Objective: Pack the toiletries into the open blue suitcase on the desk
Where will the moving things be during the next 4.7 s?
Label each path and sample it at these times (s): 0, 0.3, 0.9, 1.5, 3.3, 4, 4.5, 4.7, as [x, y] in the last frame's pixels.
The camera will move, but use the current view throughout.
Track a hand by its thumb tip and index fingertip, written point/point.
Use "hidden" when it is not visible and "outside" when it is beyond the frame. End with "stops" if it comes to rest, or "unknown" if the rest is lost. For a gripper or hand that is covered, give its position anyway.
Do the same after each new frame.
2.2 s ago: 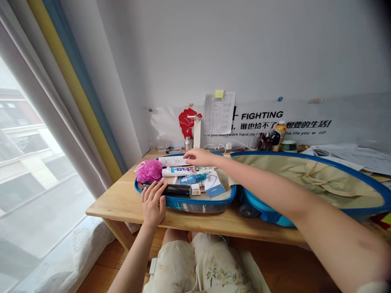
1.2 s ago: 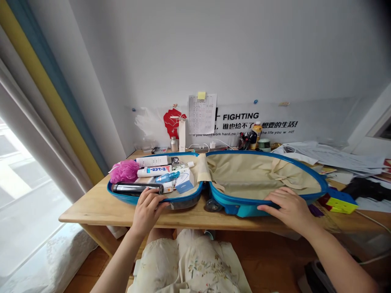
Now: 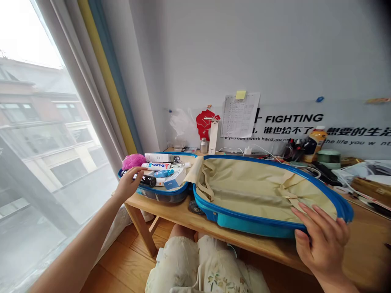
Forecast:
black cylindrical bottle: [141, 178] [141, 178] [174, 147] [254, 209] [251, 213] [243, 209] stops
left hand: [143, 173]/[147, 171] [138, 182]/[149, 176] [178, 156]/[176, 142] [262, 218]/[255, 202] [253, 221]/[250, 204] [171, 154]/[174, 149] [167, 160]/[173, 153] [167, 161]/[169, 155]
right hand: [295, 229]/[288, 207] [300, 232]/[292, 211] [301, 232]/[290, 213] [303, 233]/[291, 214] stops

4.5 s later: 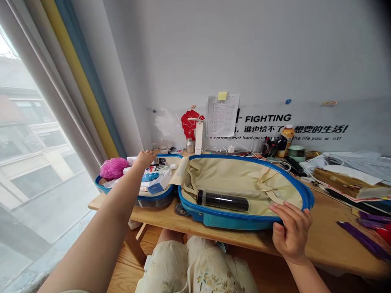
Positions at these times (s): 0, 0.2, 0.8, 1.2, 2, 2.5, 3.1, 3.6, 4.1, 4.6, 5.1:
long white box: [139, 160] [139, 160] [163, 141] [235, 172] [231, 190] [230, 197] [226, 198] stops
toothpaste tube: [139, 171] [139, 171] [139, 171] [139, 171] [139, 171] [139, 171] [139, 171] [142, 170] [141, 168] [227, 169] [236, 183]
left hand: [152, 162]/[158, 154] [152, 163]/[154, 156] [168, 147]/[172, 135] [234, 177]/[246, 160] [241, 197]/[245, 180] [240, 203]/[242, 193] [222, 173]/[226, 179] [143, 169]/[146, 163] [139, 173]/[140, 164] [216, 171]/[217, 162] [228, 187]/[226, 180]

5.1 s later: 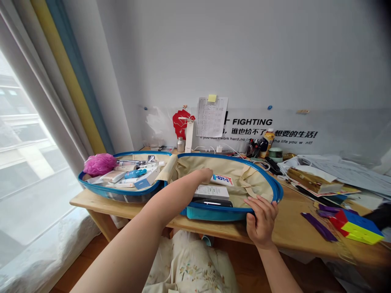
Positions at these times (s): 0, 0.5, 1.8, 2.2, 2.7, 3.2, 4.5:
toothpaste tube: [219, 179] [224, 181] [227, 183] stops
blue and white box: [145, 179] [145, 179] [153, 168] [210, 162] [246, 186] [245, 196] [240, 197]
left hand: [213, 183]/[212, 178] [213, 182]/[217, 173] [155, 164]/[147, 164] [207, 156]/[208, 162] [244, 197]/[237, 177] [242, 205]/[240, 191] [134, 176]/[141, 168]

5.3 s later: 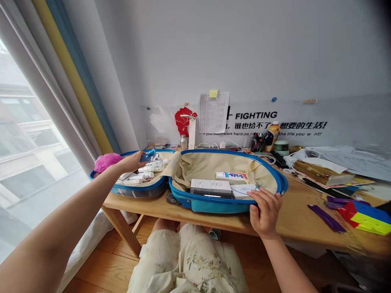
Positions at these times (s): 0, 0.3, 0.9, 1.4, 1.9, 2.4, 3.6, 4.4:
small blue bottle: [147, 155] [202, 151] hidden hidden [227, 169] stops
small clear bottle: [157, 166] [157, 166] [157, 166] [157, 166] [157, 164] [157, 162] [204, 173] [203, 175]
left hand: [148, 162]/[146, 155] [203, 157]/[201, 149] unknown

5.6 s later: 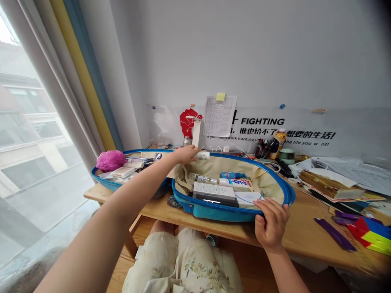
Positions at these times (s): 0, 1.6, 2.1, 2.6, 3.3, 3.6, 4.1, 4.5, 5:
slim white bottle: [199, 155] [206, 175] stops
pack of cotton swabs: [123, 173] [123, 173] [138, 159] [153, 145] [214, 177] [249, 195] stops
small beige tube: hidden hidden hidden hidden hidden [134, 165] [134, 165] [136, 163] [156, 149]

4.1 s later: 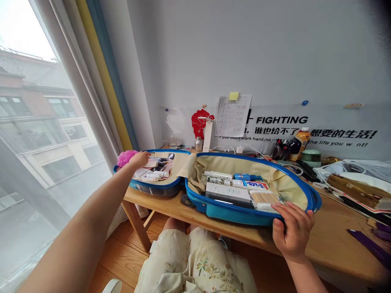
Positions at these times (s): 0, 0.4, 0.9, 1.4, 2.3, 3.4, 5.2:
small beige tube: [150, 164] [151, 162] [170, 149] [220, 167] [222, 170] stops
small white tube: [158, 174] [158, 174] [158, 174] [158, 174] [158, 174] hidden [214, 178]
left hand: [149, 157]/[151, 155] [154, 168]/[155, 162] [172, 154]/[170, 149] [215, 174]/[220, 166] [217, 174]/[216, 169] unknown

